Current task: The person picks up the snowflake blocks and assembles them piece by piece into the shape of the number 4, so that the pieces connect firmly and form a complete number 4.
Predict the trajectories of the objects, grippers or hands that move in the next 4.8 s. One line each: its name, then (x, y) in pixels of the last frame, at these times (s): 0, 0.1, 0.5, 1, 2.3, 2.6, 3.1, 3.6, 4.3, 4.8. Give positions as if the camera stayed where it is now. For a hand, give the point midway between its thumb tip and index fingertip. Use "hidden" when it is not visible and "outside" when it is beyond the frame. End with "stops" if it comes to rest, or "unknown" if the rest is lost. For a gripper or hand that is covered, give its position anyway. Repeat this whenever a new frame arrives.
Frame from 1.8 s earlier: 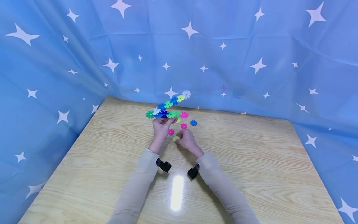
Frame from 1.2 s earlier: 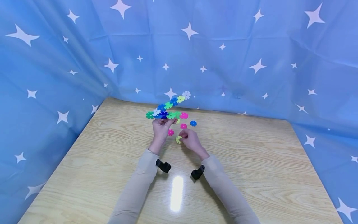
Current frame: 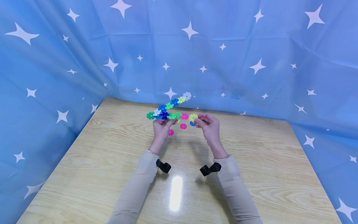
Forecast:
multicolored snowflake block assembly: (170, 112) (170, 112) (170, 112) (171, 112) (169, 112) (169, 113) (170, 115) (169, 117) (167, 117) (166, 118)
yellow snowflake block: (194, 118) (193, 118) (193, 117) (193, 117) (191, 117) (191, 117) (191, 119) (190, 119) (187, 118) (186, 118)

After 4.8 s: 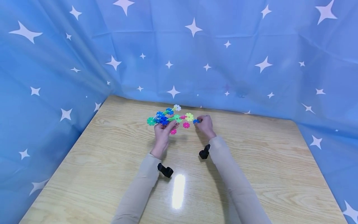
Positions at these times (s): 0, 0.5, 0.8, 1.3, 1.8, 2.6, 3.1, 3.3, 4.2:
blue snowflake block: (196, 121) (197, 122) (195, 125) (189, 127) (184, 124) (183, 123) (183, 123) (183, 123) (178, 120)
right hand: (200, 121) (202, 123) (201, 124) (196, 127) (190, 127) (188, 127) (188, 127) (188, 127) (191, 127)

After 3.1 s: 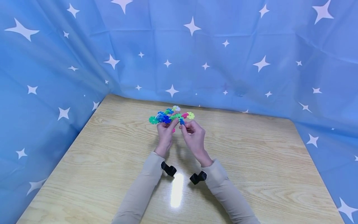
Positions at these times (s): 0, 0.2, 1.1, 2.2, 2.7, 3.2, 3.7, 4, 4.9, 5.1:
yellow snowflake block: (191, 116) (190, 115) (185, 110) (184, 111) (184, 111) (184, 111) (185, 111) (185, 111) (186, 109) (186, 108)
left hand: (181, 115) (181, 115) (175, 112) stops

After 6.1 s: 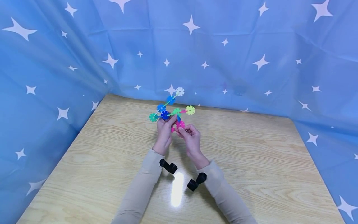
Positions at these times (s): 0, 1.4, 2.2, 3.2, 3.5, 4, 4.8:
pink snowflake block: (173, 130) (173, 130) (172, 128) (183, 128) (184, 116) (183, 110) (179, 109)
right hand: (185, 129) (176, 128) (176, 127) (189, 125) (191, 114) (188, 106) (184, 108)

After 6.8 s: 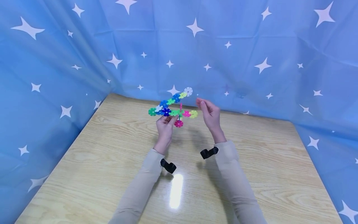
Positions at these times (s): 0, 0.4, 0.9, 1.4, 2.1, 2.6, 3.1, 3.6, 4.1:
yellow snowflake block: (181, 118) (181, 118) (181, 118) (180, 118) (183, 121) (199, 111) (197, 101) (188, 100) (186, 101)
right hand: (203, 102) (194, 113) (183, 119) (182, 118) (189, 122) (204, 110) (205, 100) (195, 99) (193, 99)

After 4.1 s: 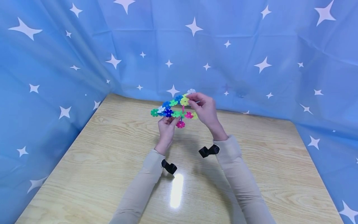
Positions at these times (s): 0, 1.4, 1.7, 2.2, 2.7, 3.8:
multicolored snowflake block assembly: (174, 109) (176, 108) (178, 108) (181, 112) (190, 116) (193, 131)
yellow snowflake block: (195, 116) (195, 120) (198, 118) (202, 119) (210, 122) (210, 139)
blue snowflake block: (181, 119) (181, 120) (184, 120) (187, 122) (196, 126) (198, 144)
pink snowflake block: (181, 124) (178, 125) (182, 125) (186, 127) (196, 132) (197, 149)
pink snowflake block: (183, 109) (185, 110) (187, 109) (190, 113) (198, 116) (200, 134)
yellow snowflake block: (185, 101) (187, 104) (189, 103) (191, 107) (200, 110) (202, 128)
left hand: (184, 118) (184, 118) (186, 117) (190, 120) (177, 115) (193, 126)
right hand: (192, 99) (194, 104) (198, 104) (194, 117) (203, 121) (205, 137)

